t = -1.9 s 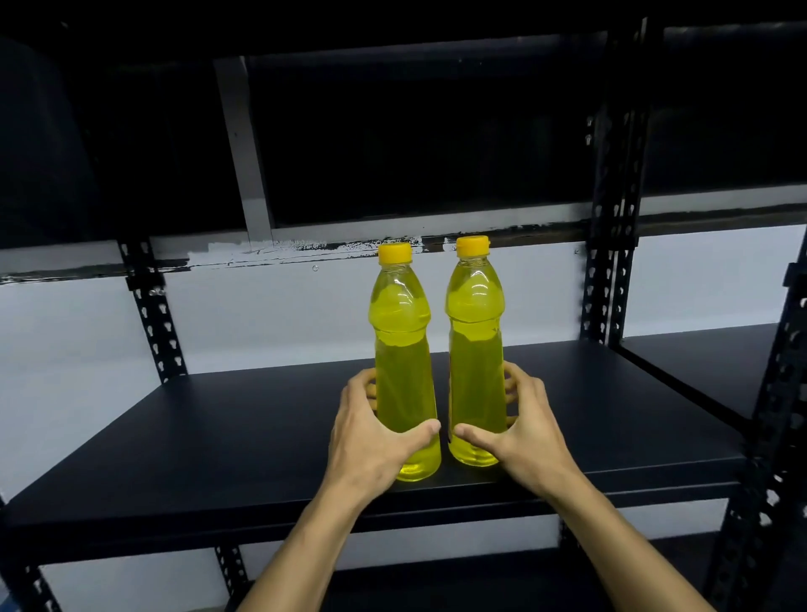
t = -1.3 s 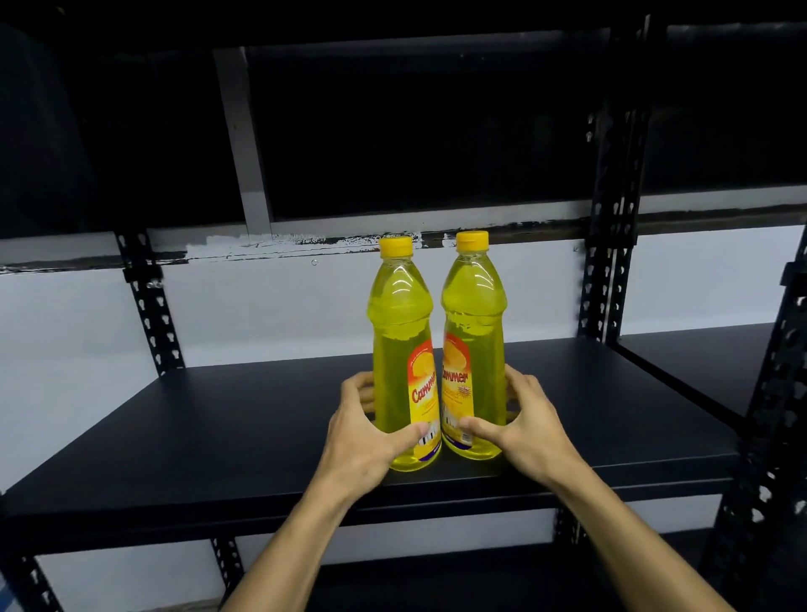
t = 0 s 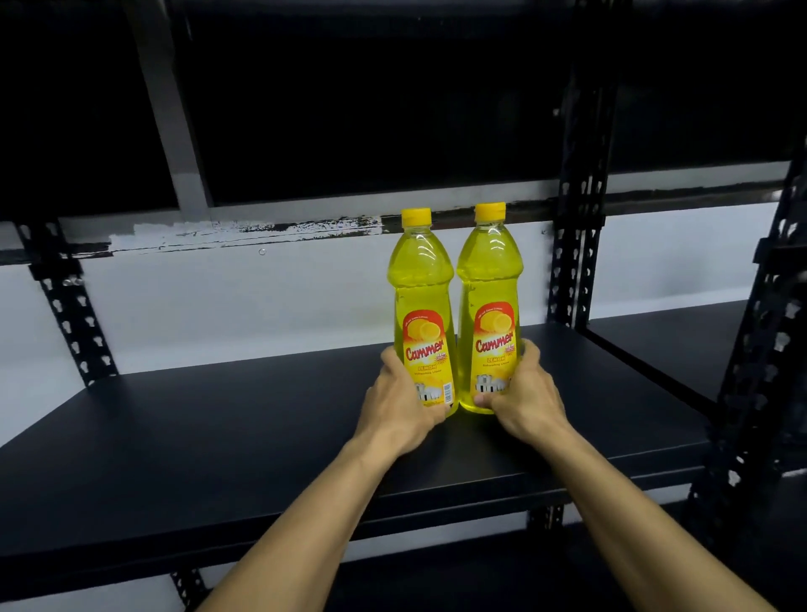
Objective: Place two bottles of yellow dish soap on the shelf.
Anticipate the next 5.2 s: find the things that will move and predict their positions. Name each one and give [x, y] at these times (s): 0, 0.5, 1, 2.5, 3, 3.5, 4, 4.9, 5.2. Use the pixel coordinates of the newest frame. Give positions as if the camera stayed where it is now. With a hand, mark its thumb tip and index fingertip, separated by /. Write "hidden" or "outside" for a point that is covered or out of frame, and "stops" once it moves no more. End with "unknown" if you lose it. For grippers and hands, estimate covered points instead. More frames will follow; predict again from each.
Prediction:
yellow dish soap bottle: [424, 315] [483, 277] [492, 261] [503, 267] stops
yellow dish soap bottle: [489, 309] [539, 274] [546, 261] [550, 270] stops
left hand: [451, 405]/[404, 355] [511, 352]/[470, 312] [519, 333]/[482, 295] [449, 419]/[421, 357] outside/[346, 602] outside outside outside outside
right hand: [473, 398]/[514, 343] [524, 346]/[551, 313] [534, 326]/[559, 297] [476, 409]/[484, 357] outside/[435, 573] outside outside outside outside

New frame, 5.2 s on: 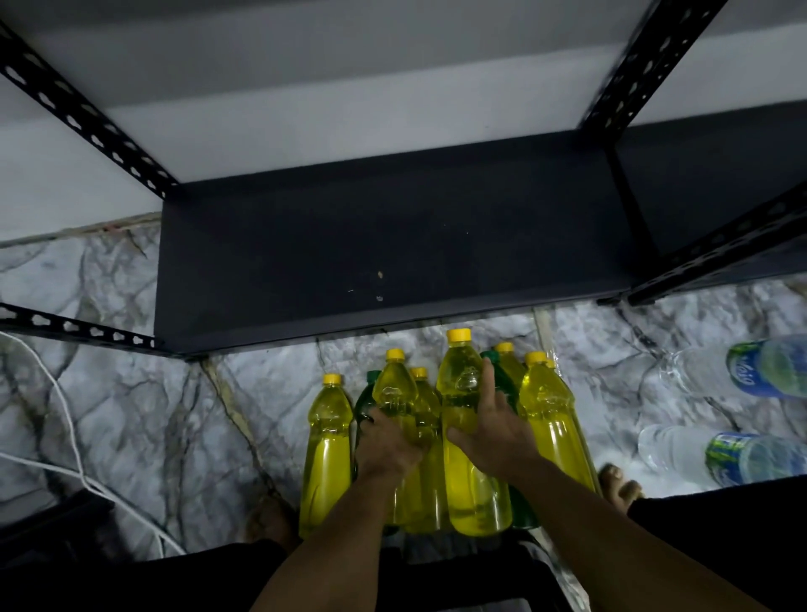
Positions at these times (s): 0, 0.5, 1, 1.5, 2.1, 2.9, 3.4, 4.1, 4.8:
yellow dish soap bottle: [397, 435] [383, 395] [377, 323] hidden hidden hidden hidden hidden hidden
yellow dish soap bottle: [470, 433] [488, 410] hidden hidden hidden hidden hidden hidden hidden
left hand: [434, 442]/[372, 409] [412, 407]/[353, 366] [447, 377]/[286, 243] unknown
right hand: [442, 428]/[490, 354] [458, 406]/[514, 313] [539, 409]/outside unknown

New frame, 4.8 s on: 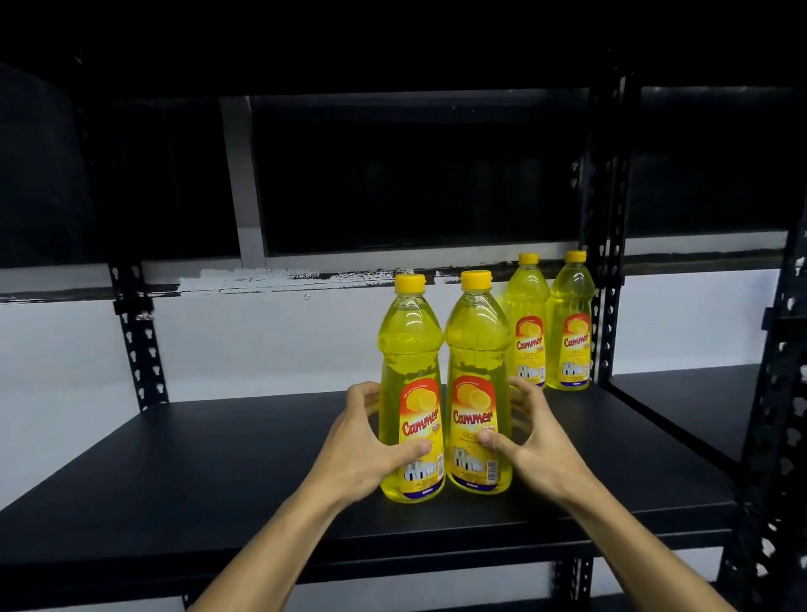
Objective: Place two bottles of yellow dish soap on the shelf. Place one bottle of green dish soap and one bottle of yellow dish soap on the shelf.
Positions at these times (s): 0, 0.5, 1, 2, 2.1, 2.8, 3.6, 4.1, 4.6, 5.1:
yellow dish soap bottle: [411, 389] [414, 384] [423, 373] [439, 328] stops
yellow dish soap bottle: [479, 384] [482, 381] [486, 369] [486, 326] stops
left hand: [433, 442]/[387, 386] [424, 442]/[386, 384] [449, 440]/[403, 379] [459, 376]/[427, 349] [458, 374]/[427, 348] [456, 372]/[426, 346] [446, 442]/[424, 391] outside/[394, 568] outside outside
right hand: [471, 434]/[499, 377] [478, 439]/[506, 368] [465, 427]/[526, 362] [475, 372]/[513, 336] [475, 370]/[514, 334] [474, 369]/[510, 329] [467, 433]/[472, 393] outside/[471, 572] outside outside

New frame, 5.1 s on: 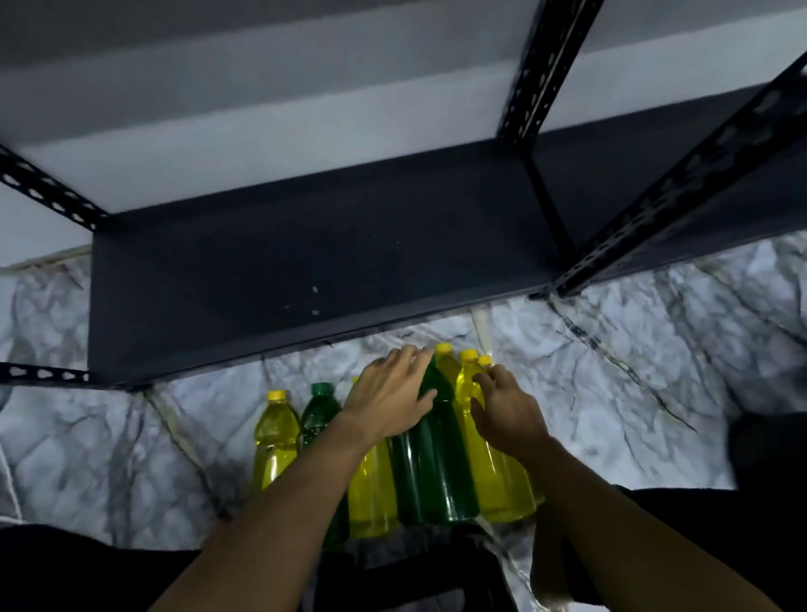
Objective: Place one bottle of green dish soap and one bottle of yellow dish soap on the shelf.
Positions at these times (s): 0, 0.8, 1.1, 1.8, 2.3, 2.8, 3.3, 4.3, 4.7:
green dish soap bottle: [441, 448] [446, 436] [442, 437] [421, 425] [355, 373] [147, 370] hidden hidden hidden
yellow dish soap bottle: [490, 442] [498, 432] [513, 413] [517, 419] [479, 372] [477, 365] hidden hidden hidden
left hand: [437, 387]/[429, 341] [446, 408]/[402, 385] [460, 410]/[410, 405] [442, 402]/[396, 389] [387, 366]/[320, 335] [294, 334]/[128, 259] unknown
right hand: [477, 411]/[477, 386] [466, 421]/[512, 396] [478, 401]/[526, 378] [485, 401]/[536, 384] [443, 372]/[500, 330] [388, 370]/[500, 249] unknown

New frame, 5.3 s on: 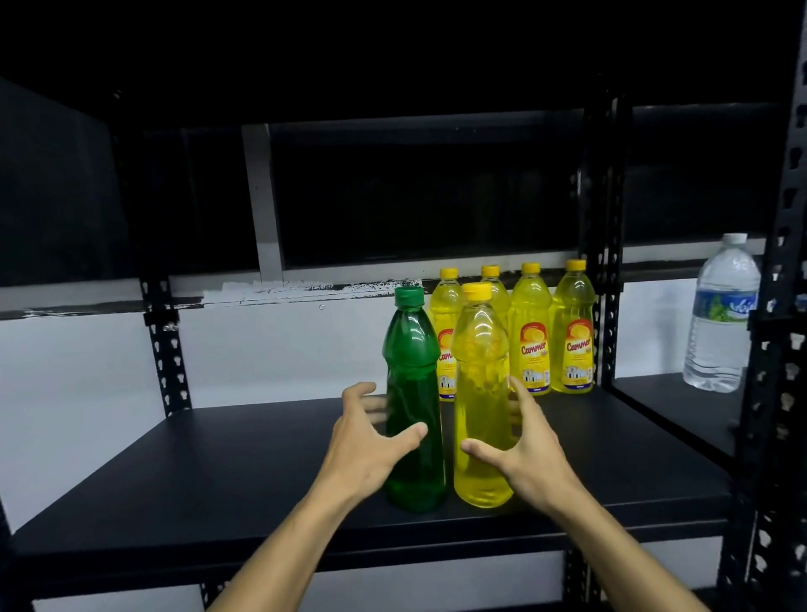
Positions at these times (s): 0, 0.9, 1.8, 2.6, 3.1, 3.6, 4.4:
green dish soap bottle: [412, 399] [417, 397] [421, 392] [426, 388] [463, 382] [540, 360] [553, 341]
yellow dish soap bottle: [482, 396] [487, 395] [490, 390] [495, 387] [528, 380] [599, 356] [602, 340]
left hand: [424, 427]/[376, 383] [436, 438]/[394, 393] [436, 453]/[399, 392] [455, 473]/[408, 405] [491, 464]/[446, 414] [564, 428]/[518, 387] [578, 401]/[536, 372]
right hand: [459, 441]/[510, 374] [480, 442]/[503, 394] [480, 448]/[512, 392] [469, 467]/[525, 395] [505, 458]/[542, 415] [578, 426]/[607, 395] [584, 396]/[613, 372]

